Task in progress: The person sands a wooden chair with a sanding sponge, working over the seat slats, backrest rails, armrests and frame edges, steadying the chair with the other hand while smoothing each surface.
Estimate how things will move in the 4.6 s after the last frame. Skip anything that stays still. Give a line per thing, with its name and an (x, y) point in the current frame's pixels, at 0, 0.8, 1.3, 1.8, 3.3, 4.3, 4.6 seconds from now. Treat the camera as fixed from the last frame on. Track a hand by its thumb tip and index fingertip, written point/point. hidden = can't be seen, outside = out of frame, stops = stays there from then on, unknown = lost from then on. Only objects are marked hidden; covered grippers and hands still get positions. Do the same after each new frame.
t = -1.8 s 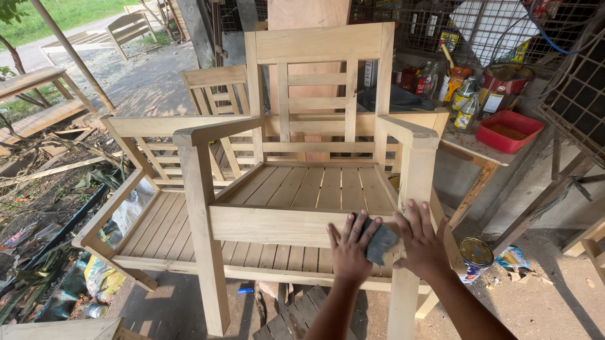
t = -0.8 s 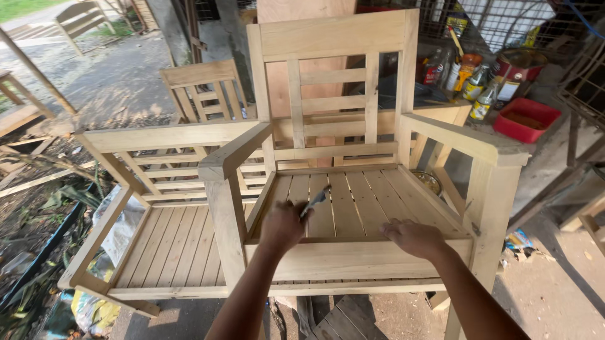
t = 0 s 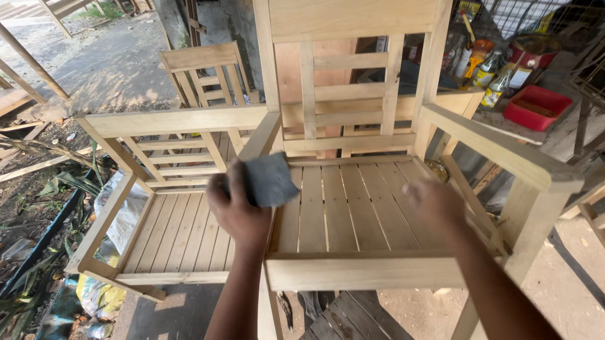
dark gray sanding sponge: (268, 180) (104, 205) (85, 190) (88, 188) (405, 194) (384, 215) (368, 209)
unfinished wooden armchair: (348, 170) (311, 199) (291, 198) (272, 200) (285, 184) (279, 189) (264, 194)
left hand: (265, 183)/(232, 160) (140, 201)/(133, 200) (111, 190)/(104, 185) (104, 192)/(104, 195) (405, 207)/(407, 196) (372, 227)/(376, 206) (365, 216)/(371, 200)
right hand: (405, 188)/(413, 192) (468, 220)/(488, 199) (391, 318)/(406, 283) outside (392, 249)/(378, 238) (367, 279)/(364, 258) (344, 288)/(343, 270)

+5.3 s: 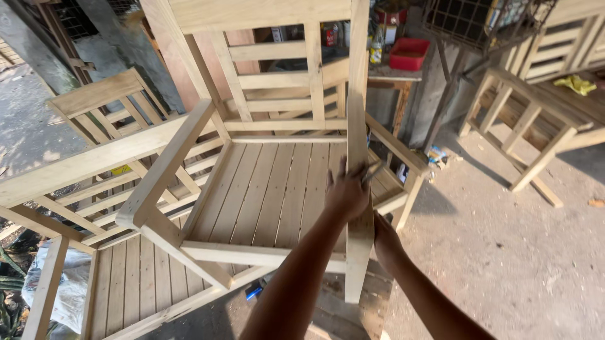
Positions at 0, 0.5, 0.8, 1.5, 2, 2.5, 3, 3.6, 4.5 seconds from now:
dark gray sanding sponge: (368, 172) (367, 190) (369, 193) (347, 191) (341, 186) (343, 179) (289, 197) (172, 174) (195, 159)
unfinished wooden armchair: (288, 148) (291, 146) (295, 145) (290, 146) (287, 144) (284, 144) (281, 146) (281, 147) (275, 141)
left hand: (369, 179)/(368, 162) (367, 201)/(365, 185) (366, 212)/(362, 195) (350, 199)/(345, 187) (341, 200)/(333, 186) (348, 193)/(339, 179) (282, 218)/(281, 200) (174, 181)/(173, 173) (190, 168)/(191, 157)
right hand: (371, 212)/(359, 209) (371, 195)/(361, 195) (360, 191)/(352, 194) (353, 199)/(339, 197) (344, 200)/(336, 201) (336, 209)/(339, 194) (333, 174)/(348, 166) (332, 191)/(357, 171) (225, 150)/(216, 129)

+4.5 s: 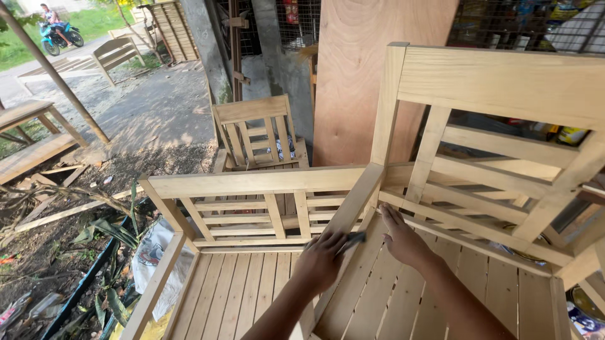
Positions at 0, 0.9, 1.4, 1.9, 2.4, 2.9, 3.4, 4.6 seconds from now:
dark gray sanding sponge: (351, 242) (375, 193) (391, 181) (393, 70) (401, 80) (381, 134) (387, 89) (379, 116)
unfinished wooden armchair: (456, 246) (456, 246) (456, 246) (474, 224) (467, 227) stops
left hand: (342, 253)/(344, 236) (367, 203)/(372, 193) (384, 190)/(384, 179) (400, 93)/(391, 78) (408, 95)/(397, 81) (393, 135)/(374, 133) (396, 86)/(383, 76) (392, 111)/(380, 102)
right hand: (385, 235)/(381, 203) (403, 311)/(410, 272) (420, 204)/(430, 174) (465, 114)/(513, 50) (461, 111)/(506, 50) (458, 113)/(504, 54) (458, 111)/(505, 51) (454, 116)/(501, 57)

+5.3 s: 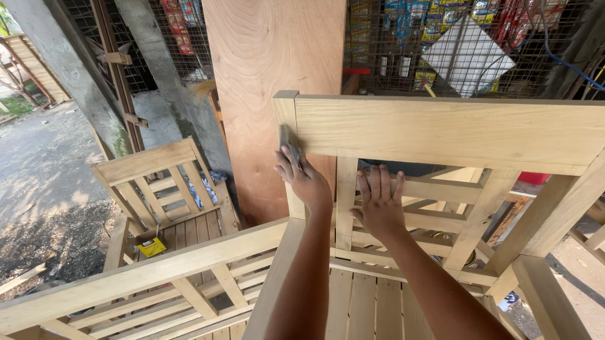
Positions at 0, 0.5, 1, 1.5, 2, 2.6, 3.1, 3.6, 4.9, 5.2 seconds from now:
dark gray sanding sponge: (289, 148) (310, 174) (295, 200) (286, 177) (286, 128) (302, 108) (350, 100) (396, 112) (315, 102) (356, 132)
left hand: (303, 171)/(287, 159) (320, 187)/(299, 170) (304, 187)/(288, 184) (302, 185)/(286, 181) (300, 151)/(284, 137) (319, 127)/(308, 101) (348, 125)/(335, 93) (369, 129)/(386, 100) (330, 125)/(319, 100) (338, 142)/(352, 120)
right hand: (349, 211)/(363, 172) (353, 217)/(363, 172) (355, 220)/(361, 173) (350, 219)/(358, 171) (354, 225)/(360, 173) (407, 210)/(426, 173) (404, 211)/(424, 172) (403, 210)/(425, 171) (404, 214)/(427, 174) (405, 216)/(428, 175)

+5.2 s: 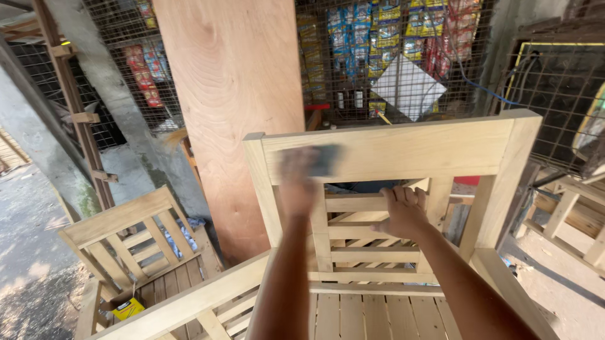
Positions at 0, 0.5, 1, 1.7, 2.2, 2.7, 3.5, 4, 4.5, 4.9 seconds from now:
dark gray sanding sponge: (316, 161) (314, 174) (289, 182) (278, 178) (454, 148) (407, 141) (531, 152) (484, 179) (412, 188) (379, 193)
unfinished wooden armchair: (371, 298) (374, 297) (376, 294) (375, 295) (385, 295) (385, 295) (380, 297) stops
left hand: (301, 172)/(310, 151) (312, 188)/(317, 165) (292, 196)/(286, 172) (270, 192)/(274, 167) (425, 159)/(453, 134) (393, 157)/(401, 134) (502, 163)/(527, 142) (461, 191)/(475, 165) (404, 196)/(421, 179) (364, 193)/(383, 182)
right hand: (371, 230)/(384, 190) (377, 228)/(388, 189) (378, 227)/(391, 191) (383, 226)/(395, 189) (402, 227)/(404, 188) (493, 161)/(505, 149) (490, 188)/(493, 162) (533, 185)/(519, 173) (504, 173)/(487, 181) (518, 164)/(483, 174)

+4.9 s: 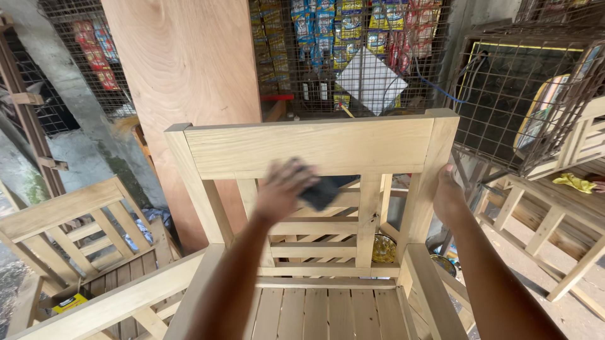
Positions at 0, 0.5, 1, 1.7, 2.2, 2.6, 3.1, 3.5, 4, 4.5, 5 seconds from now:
dark gray sanding sponge: (315, 189) (313, 188) (299, 198) (354, 192) (342, 194) (348, 194) (323, 196) (365, 202) (354, 207) (337, 202) (326, 210)
left hand: (300, 188)/(318, 178) (294, 183)/(315, 176) (287, 210)/(293, 187) (337, 203)/(341, 185) (318, 201)/(323, 187) (324, 202)/(328, 190) (309, 205)/(314, 193) (341, 206)/(352, 196) (331, 208)/(343, 196) (323, 209)/(336, 195) (315, 216)/(328, 190)
right hand: (448, 163)/(420, 172) (455, 164)/(447, 170) (381, 185)/(380, 178) (379, 183)/(380, 176) (379, 184)/(379, 184) (377, 185)/(381, 184) (378, 185)/(383, 189) (376, 188)/(379, 185) (379, 186)/(379, 180) (373, 186)/(373, 182) (368, 187)/(369, 184)

